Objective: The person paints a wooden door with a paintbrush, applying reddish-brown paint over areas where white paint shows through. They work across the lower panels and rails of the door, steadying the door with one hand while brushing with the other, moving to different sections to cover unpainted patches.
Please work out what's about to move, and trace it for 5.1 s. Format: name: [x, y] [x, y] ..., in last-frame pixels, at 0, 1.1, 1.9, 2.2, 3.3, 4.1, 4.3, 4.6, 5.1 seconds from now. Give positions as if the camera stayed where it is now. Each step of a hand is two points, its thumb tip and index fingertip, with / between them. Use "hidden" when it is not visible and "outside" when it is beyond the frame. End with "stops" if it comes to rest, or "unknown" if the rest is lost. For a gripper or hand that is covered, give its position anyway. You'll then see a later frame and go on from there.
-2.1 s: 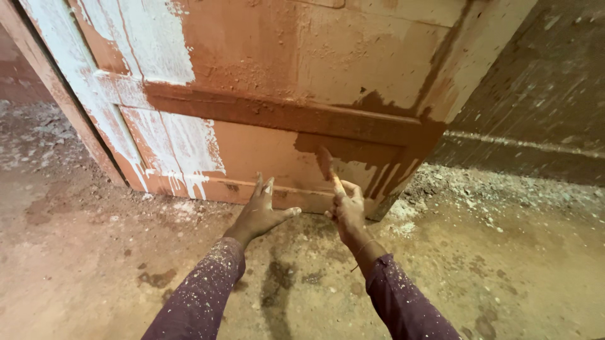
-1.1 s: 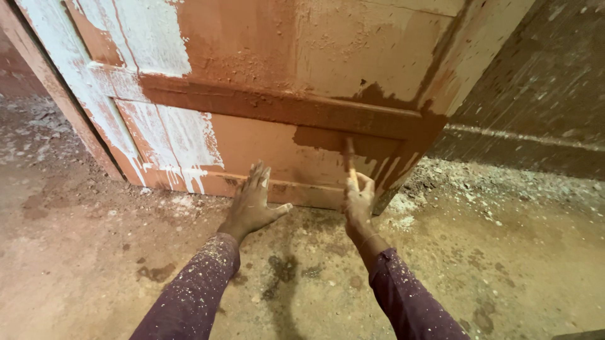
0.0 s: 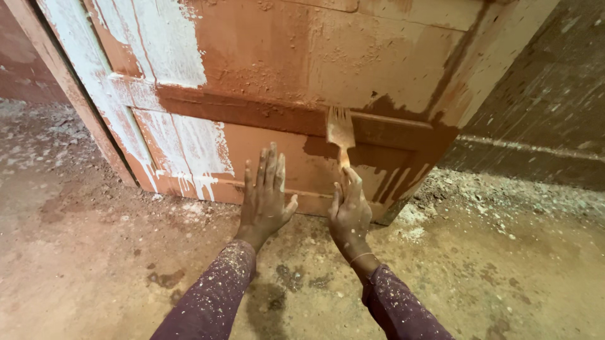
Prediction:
paintbrush with an orange handle: [343, 146] [348, 145] [343, 150] [347, 148] [334, 172] [353, 171] [343, 175] [356, 174] [345, 173]
right hand: [339, 183]/[347, 167] [343, 184]/[353, 167] [338, 187]/[348, 171] [340, 185]/[351, 169] [342, 190]/[342, 185] [347, 191]/[354, 185] [346, 191]/[348, 185] [355, 186]/[357, 184] [349, 187]/[350, 183]

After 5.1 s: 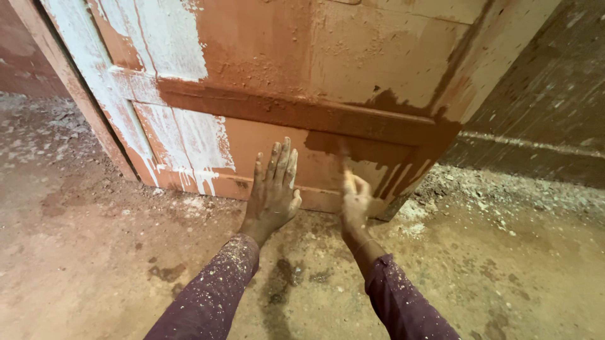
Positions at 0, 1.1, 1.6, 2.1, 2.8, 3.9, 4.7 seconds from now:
paintbrush with an orange handle: [346, 168] [330, 168] [345, 170] [370, 171] [349, 171] [363, 169] [342, 166]
left hand: [298, 192]/[292, 150] [298, 195]/[288, 151] [289, 196]/[278, 151] [284, 196]/[270, 153] [290, 197]/[274, 154] stops
right hand: [350, 183]/[351, 178] [342, 182]/[342, 179] [352, 182]/[350, 181] [368, 186]/[372, 182] [355, 188]/[356, 182] [367, 186]/[369, 183] [351, 181]/[350, 178]

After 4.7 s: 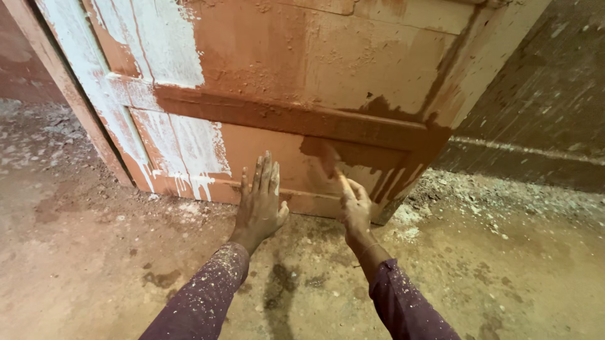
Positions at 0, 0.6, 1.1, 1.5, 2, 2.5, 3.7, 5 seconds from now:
paintbrush with an orange handle: [337, 171] [346, 171] [385, 176] [336, 171] [346, 175] [367, 176] [335, 176] [356, 148]
left hand: [284, 203]/[273, 162] [280, 202]/[268, 162] [288, 202]/[274, 161] [288, 201]/[275, 160] [286, 202]/[270, 159] [278, 201]/[264, 162] [280, 206]/[270, 165] [304, 161]/[305, 140]
right hand: [346, 186]/[345, 182] [346, 186]/[348, 178] [375, 191]/[380, 186] [344, 188]/[345, 179] [349, 191]/[351, 183] [365, 193]/[369, 186] [339, 194]/[340, 186] [348, 146]/[349, 141]

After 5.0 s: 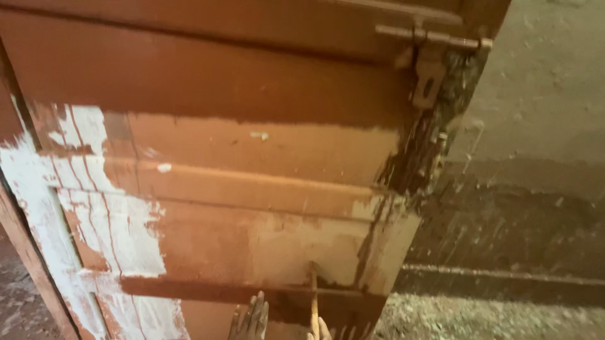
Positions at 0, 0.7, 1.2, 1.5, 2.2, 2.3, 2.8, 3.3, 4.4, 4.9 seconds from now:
paintbrush with an orange handle: [314, 297] [367, 205] [403, 171] [398, 170] [400, 172] [397, 167] [387, 156] [379, 150] [389, 150] [372, 147]
left hand: [265, 317]/[264, 296] [279, 230]/[274, 189] [322, 192]/[334, 141] [326, 188]/[340, 134] [316, 160]/[329, 119] [315, 160]/[331, 122] [314, 183]/[334, 148] [304, 208]/[325, 163] [289, 220]/[311, 180] [282, 249]/[302, 197]
right hand: [306, 296]/[308, 288] [364, 201]/[370, 191] [404, 201]/[417, 190] [399, 196]/[412, 184] [396, 189]/[405, 169] [397, 183]/[406, 164] [393, 168]/[393, 158] [384, 161]/[384, 152] [393, 160]/[396, 148] [379, 158]/[381, 149]

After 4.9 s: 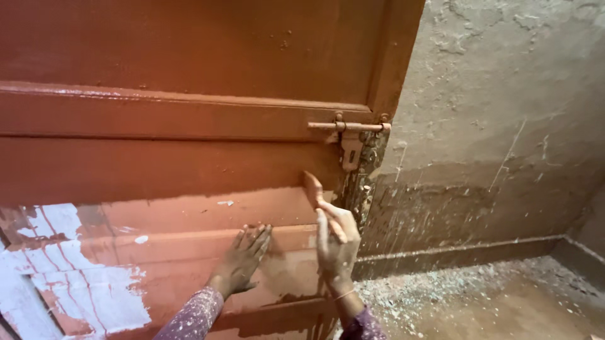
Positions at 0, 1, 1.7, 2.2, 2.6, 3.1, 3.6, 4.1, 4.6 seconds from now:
paintbrush with an orange handle: [319, 201] [333, 200] [347, 200] [342, 200] [329, 203] [315, 206] [309, 203] [306, 198] [319, 200]
left hand: [256, 282]/[267, 234] [261, 256]/[269, 216] [270, 275]/[275, 232] [271, 281]/[274, 239] [266, 282]/[268, 237] [264, 283]/[268, 238] [264, 280]/[265, 235] [254, 283]/[259, 237] [251, 263]/[256, 221]
right hand: [325, 211]/[325, 202] [336, 208]/[337, 200] [346, 208]/[346, 201] [343, 211]/[346, 203] [333, 213]/[333, 205] [321, 213]/[322, 205] [313, 211]/[314, 204] [309, 208]/[308, 200] [319, 209]/[320, 200]

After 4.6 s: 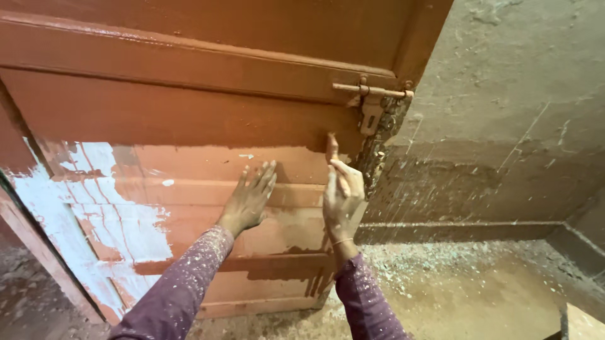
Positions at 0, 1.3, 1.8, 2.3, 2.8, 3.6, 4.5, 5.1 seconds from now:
paintbrush with an orange handle: [334, 161] [325, 160] [340, 161] [360, 159] [319, 160] [304, 157] [359, 153] [351, 160]
left hand: [263, 215]/[271, 176] [268, 197]/[271, 165] [261, 186]/[264, 172] [261, 200]/[260, 185] [264, 210]/[261, 186] [270, 211]/[266, 189] [266, 209]/[257, 188] [255, 204]/[254, 187]
right hand: [333, 169]/[334, 161] [326, 172]/[327, 162] [339, 167]/[340, 160] [360, 165]/[362, 157] [320, 170]/[320, 163] [307, 165]/[309, 157] [350, 169]/[354, 160] [349, 170]/[351, 164]

